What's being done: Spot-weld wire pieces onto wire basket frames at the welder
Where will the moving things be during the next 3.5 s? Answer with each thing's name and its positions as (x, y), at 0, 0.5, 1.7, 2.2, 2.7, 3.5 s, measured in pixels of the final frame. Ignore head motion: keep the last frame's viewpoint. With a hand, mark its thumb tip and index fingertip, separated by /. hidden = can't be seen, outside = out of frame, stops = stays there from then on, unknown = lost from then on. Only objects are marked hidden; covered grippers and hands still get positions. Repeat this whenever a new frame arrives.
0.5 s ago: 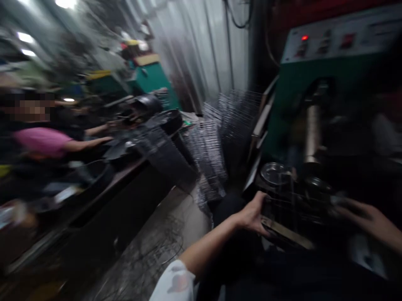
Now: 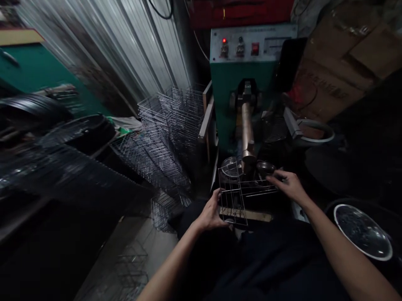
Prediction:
wire basket frame with arched handle: (239, 192) (241, 193) (243, 188) (243, 187) (241, 185) (241, 180)
left hand: (231, 224)/(224, 189) (232, 220)/(224, 187) (234, 212)/(227, 181) (236, 213)/(229, 180) (233, 210)/(227, 180) (235, 203)/(226, 176)
right hand: (268, 178)/(275, 185) (271, 172)/(280, 182) (267, 169)/(276, 176) (274, 172)/(277, 174) (266, 171)/(271, 177) (263, 168)/(269, 173)

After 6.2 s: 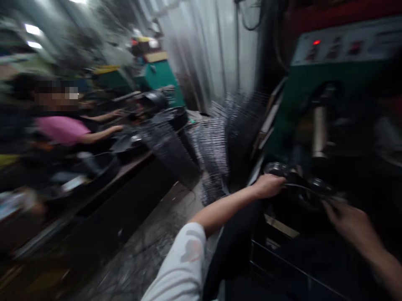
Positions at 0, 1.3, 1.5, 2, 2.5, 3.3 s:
wire basket frame with arched handle: (298, 247) (302, 260) (302, 256) (302, 249) (303, 247) (306, 250)
left hand: (282, 188)/(285, 187) (290, 184)/(289, 187) (290, 182)/(288, 185) (291, 176)/(289, 180) stops
right hand: (324, 203)/(318, 203) (319, 193)/(315, 193) (319, 191)/(314, 191) (319, 186)/(316, 187) (317, 185)/(315, 187) (317, 184)/(312, 183)

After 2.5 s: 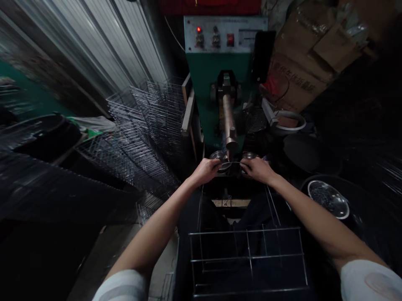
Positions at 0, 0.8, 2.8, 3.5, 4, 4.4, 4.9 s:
wire basket frame with arched handle: (244, 226) (246, 227) (235, 229) (216, 191) (213, 186) (212, 182) (210, 178)
short wire piece: hidden hidden hidden (270, 172) (236, 172) (234, 168) (233, 164)
left hand: (220, 166)/(221, 170) (219, 166)/(221, 170) (204, 291)/(204, 244) (205, 226)/(199, 195) (202, 216)/(197, 186) (201, 211)/(197, 183) (199, 207)/(194, 179)
right hand: (242, 165)/(242, 167) (241, 165)/(239, 165) (328, 202)/(331, 198) (283, 178)/(277, 174) (240, 176)/(232, 175) (238, 173)/(231, 171) (235, 167)/(228, 166)

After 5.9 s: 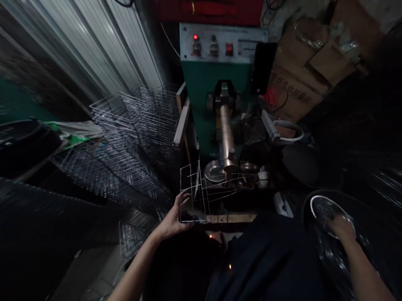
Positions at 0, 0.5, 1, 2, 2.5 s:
wire basket frame with arched handle: (204, 191) (205, 212) (194, 204) (194, 178) (195, 171)
short wire piece: hidden hidden (245, 194) (229, 181) (236, 177)
left hand: (196, 220)/(187, 190) (197, 264)/(181, 217) (189, 261)/(170, 211) (180, 235)/(162, 186) (180, 233)/(164, 183)

